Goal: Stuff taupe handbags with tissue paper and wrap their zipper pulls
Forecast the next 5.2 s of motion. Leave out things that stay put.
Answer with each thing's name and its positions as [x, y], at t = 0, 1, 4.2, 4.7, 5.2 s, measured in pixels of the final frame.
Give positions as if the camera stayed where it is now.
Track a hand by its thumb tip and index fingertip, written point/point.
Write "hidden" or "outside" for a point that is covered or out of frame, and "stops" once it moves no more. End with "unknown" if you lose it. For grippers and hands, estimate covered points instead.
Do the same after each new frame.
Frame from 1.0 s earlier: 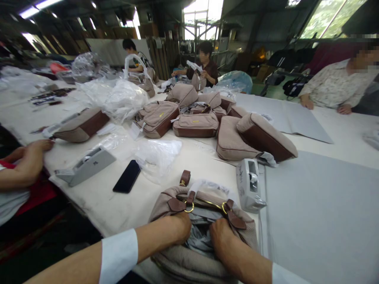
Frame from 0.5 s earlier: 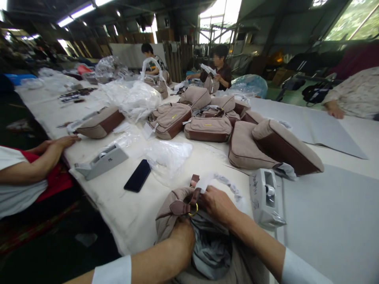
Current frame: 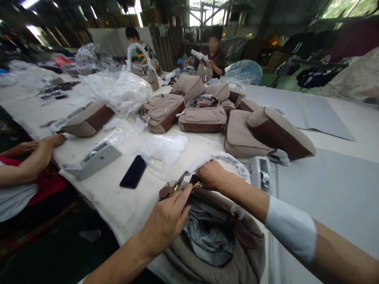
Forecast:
taupe handbag with brown trim: [212, 235] [201, 234] [231, 207] stops
bundled brown strap: [194, 182] [206, 224] hidden hidden hidden
tissue paper sheet: [330, 201] [330, 201] [330, 201] outside outside
left hand: [186, 206]/[193, 187] [200, 232]/[208, 214] unknown
right hand: [198, 183]/[198, 177] [208, 262]/[209, 260] [373, 244]/[368, 236] outside outside

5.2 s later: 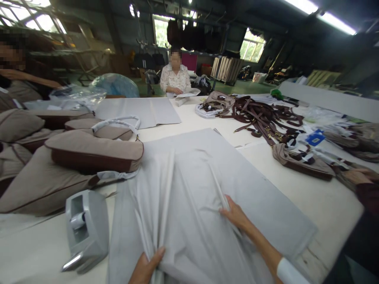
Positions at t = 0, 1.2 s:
tissue paper sheet: [187, 219] outside
left hand: [169, 242]/[169, 240] outside
right hand: [219, 212]/[219, 198] outside

